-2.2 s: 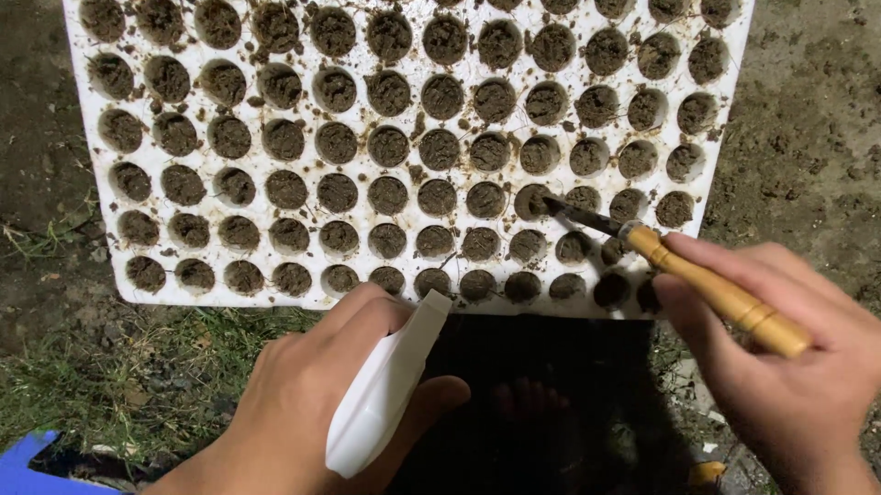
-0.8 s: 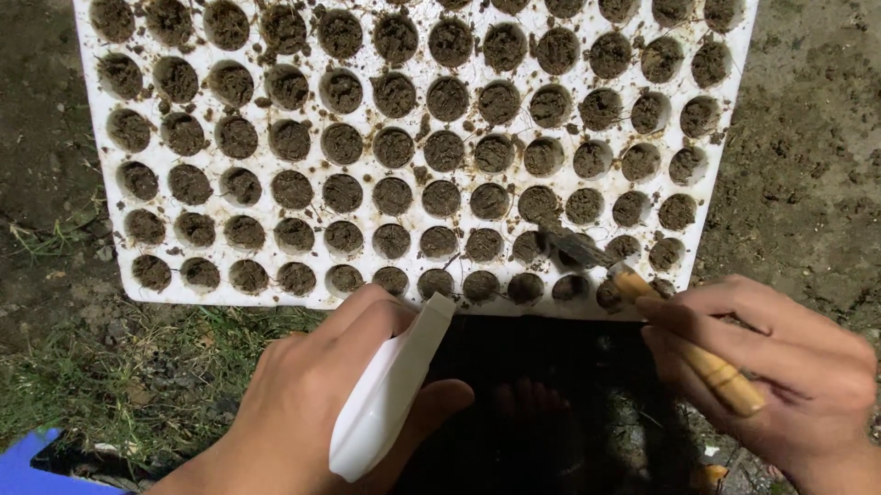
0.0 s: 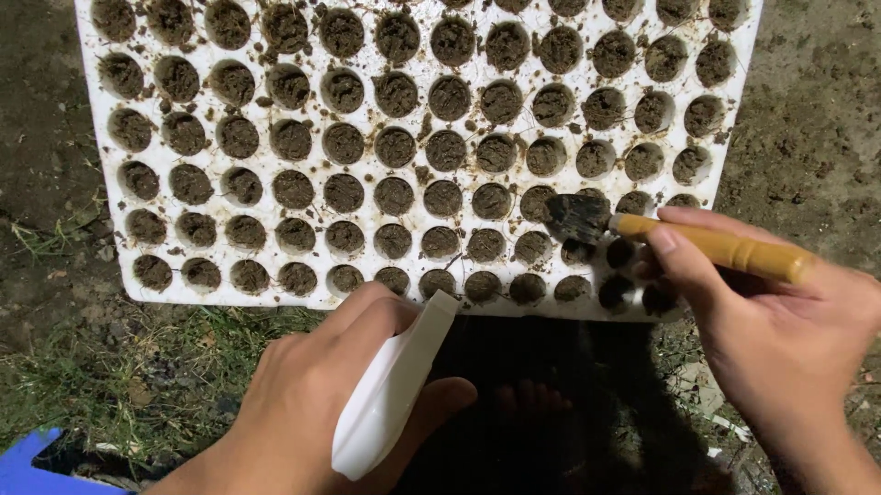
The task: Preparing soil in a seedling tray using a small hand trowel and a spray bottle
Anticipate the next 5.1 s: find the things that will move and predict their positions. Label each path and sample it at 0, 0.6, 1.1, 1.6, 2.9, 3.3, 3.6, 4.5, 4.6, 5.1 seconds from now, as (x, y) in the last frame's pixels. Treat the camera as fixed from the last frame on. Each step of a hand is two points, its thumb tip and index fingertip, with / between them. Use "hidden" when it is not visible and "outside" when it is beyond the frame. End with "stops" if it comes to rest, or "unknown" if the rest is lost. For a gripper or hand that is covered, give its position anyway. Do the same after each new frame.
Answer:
small hand trowel with wooden handle: (668, 237) (646, 267) (613, 285) (673, 238) (653, 259) (647, 265) (615, 273) (614, 280) (605, 276) (611, 291)
left hand: (463, 403)/(420, 342) (456, 399)/(414, 348) (451, 413)/(414, 350) (444, 468)/(410, 348) (447, 427)/(414, 349) (447, 431)/(410, 359) (450, 444)/(413, 356) (457, 453)/(415, 362) (456, 434)/(415, 361) (462, 404)/(421, 354)
right hand: (665, 225)/(674, 217) (625, 303)/(653, 265) (609, 336)/(624, 291) (698, 232)/(675, 220) (638, 281)/(653, 246) (630, 287)/(643, 254) (614, 309)/(612, 290) (624, 317)/(612, 299) (618, 320)/(613, 282) (613, 329)/(611, 327)

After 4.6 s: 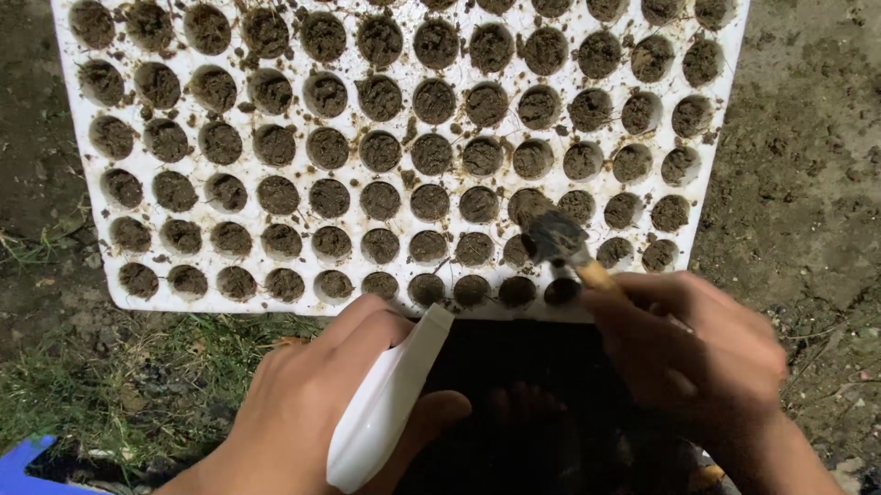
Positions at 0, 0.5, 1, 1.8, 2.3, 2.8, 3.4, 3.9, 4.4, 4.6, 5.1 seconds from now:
small hand trowel with wooden handle: (597, 279) (601, 295) (800, 235) (814, 247) (748, 283) (696, 252) (695, 247) (685, 263) (670, 283) (648, 293) (651, 292)
spray bottle with white trigger head: (385, 404) (383, 405) (438, 393) (537, 303) (535, 310) (479, 410) (447, 446) (411, 440) stops
left hand: (445, 441)/(405, 367) (452, 410)/(411, 360) (498, 406)/(456, 314) (614, 297)/(554, 306) (594, 333)/(544, 289) (540, 440)/(516, 353) (498, 484)/(489, 396) (470, 478)/(468, 405) (457, 470)/(455, 407) (456, 468)/(455, 406) (462, 472)/(460, 410)
right hand: (610, 323)/(604, 285) (603, 333)/(601, 331) (816, 275)/(830, 237) (824, 286)/(841, 251) (779, 291)/(771, 274) (703, 253)/(702, 237) (688, 241)/(694, 230) (683, 266)/(696, 245) (673, 320)/(701, 284) (641, 335)/(663, 313) (648, 333)/(663, 301)

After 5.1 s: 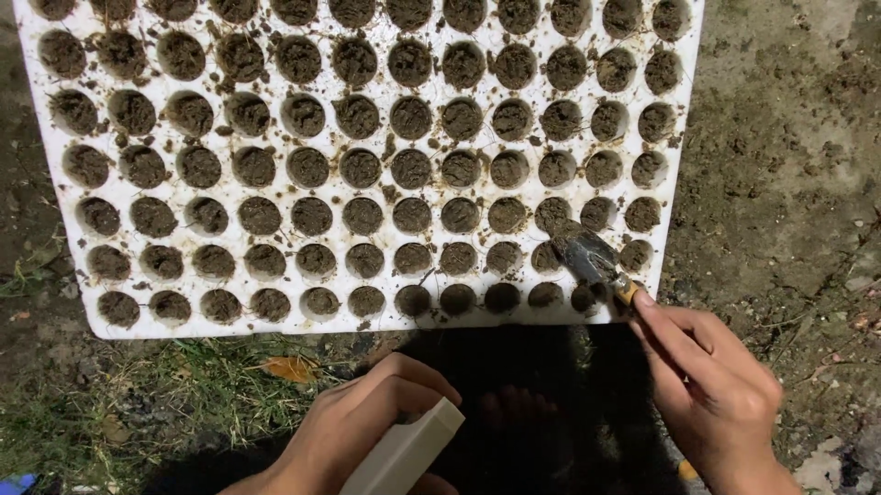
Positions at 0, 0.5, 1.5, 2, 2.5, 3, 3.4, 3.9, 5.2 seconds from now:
small hand trowel with wooden handle: (629, 292) (659, 306) (640, 282) (648, 282) (647, 276) (669, 264) (684, 262) (653, 269) (688, 220)
right hand: (629, 331)/(641, 299) (665, 340)/(676, 309) (653, 313)/(653, 290) (654, 303)/(665, 293) (650, 297)/(683, 278) (666, 284)/(682, 262) (687, 273)/(700, 248) (648, 290)/(651, 262) (713, 195)/(740, 228)

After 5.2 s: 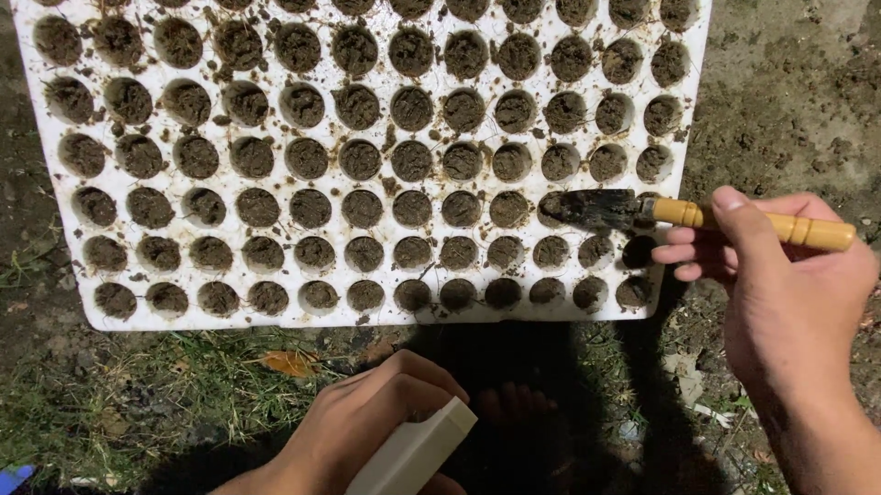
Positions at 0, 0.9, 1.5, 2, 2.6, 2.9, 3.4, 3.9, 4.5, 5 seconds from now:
small hand trowel with wooden handle: (692, 216) (711, 235) (718, 264) (652, 258) (658, 248) (652, 252) (602, 290) (602, 315) (669, 307) (840, 229)
spray bottle with white trigger head: (413, 452) (414, 451) (412, 453) (411, 452) (417, 454) (415, 452) (415, 452) (413, 456) (413, 457) (437, 415)
left hand: (465, 485)/(459, 419) (468, 482)/(464, 416) (466, 486)/(458, 419) (467, 488)/(458, 419) (470, 481)/(460, 420) (467, 483)/(458, 421) (466, 481)/(457, 418) (460, 484)/(459, 421) (461, 482)/(459, 422) (495, 438)/(484, 365)
right hand: (719, 190)/(746, 224) (743, 198)/(746, 226) (730, 247)/(725, 256) (631, 232)/(651, 244) (646, 221)/(650, 243) (638, 239)/(642, 245) (595, 334)/(618, 308) (593, 355)/(613, 337) (670, 334)/(689, 308) (869, 263)/(859, 241)

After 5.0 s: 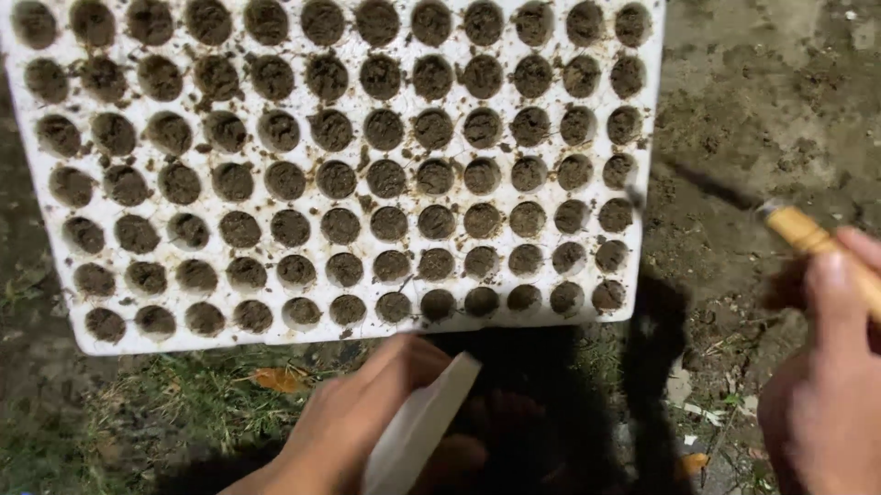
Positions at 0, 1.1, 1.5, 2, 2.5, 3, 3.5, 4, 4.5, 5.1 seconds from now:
small hand trowel with wooden handle: (796, 228) (745, 284) (724, 289) (675, 260) (674, 258) (677, 254) (672, 253) (671, 269) (668, 268) (757, 234)
spray bottle with white trigger head: (417, 429) (539, 311) (514, 407) (424, 448) (404, 452) (402, 457) (403, 456) (407, 454) (409, 456) (448, 439)
left hand: (474, 448)/(462, 377) (604, 309)/(539, 327) (549, 404)/(523, 345) (446, 460)/(454, 417) (429, 469)/(441, 412) (437, 476)/(436, 420) (443, 479)/(438, 415) (444, 475)/(443, 415) (442, 475)/(444, 416) (495, 464)/(475, 383)
right hand: (823, 260)/(816, 240) (761, 277)/(764, 274) (730, 285)/(735, 283) (665, 262)/(683, 250) (681, 255)/(696, 242) (670, 248)/(688, 230) (671, 245)/(684, 229) (666, 261)/(679, 251) (667, 260)/(679, 252) (798, 256)/(792, 233)

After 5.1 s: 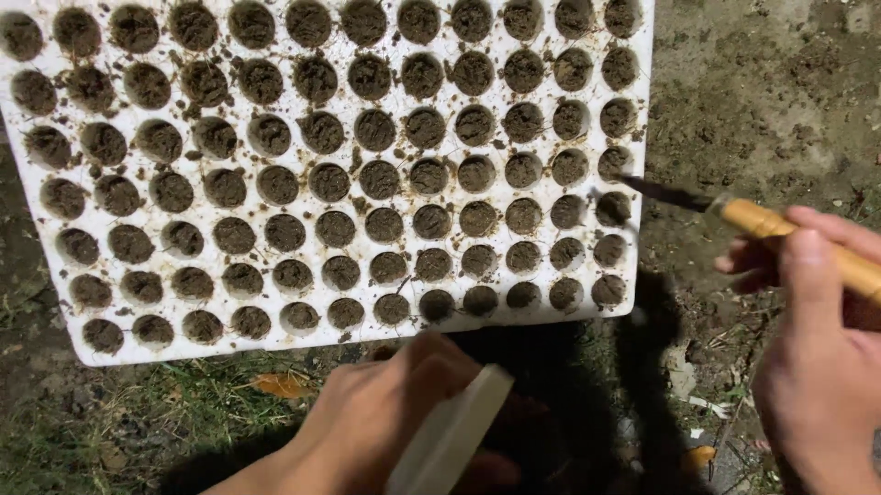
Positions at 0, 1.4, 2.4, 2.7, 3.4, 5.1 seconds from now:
small hand trowel with wooden handle: (757, 221) (726, 269) (711, 264) (716, 267) (718, 287) hidden
spray bottle with white trigger head: (449, 436) (578, 339) (518, 460) (516, 457) (512, 450) outside
left hand: (496, 460)/(474, 379) (635, 385)/(572, 308) (505, 420)/(503, 419) (492, 436)/(506, 422) (489, 433)/(505, 415) (36, 409)/(20, 456)
right hand: (799, 242)/(793, 219) (731, 267)/(736, 263) (712, 255)/(724, 245) (715, 260)/(728, 250) (710, 276)/(723, 267) unknown

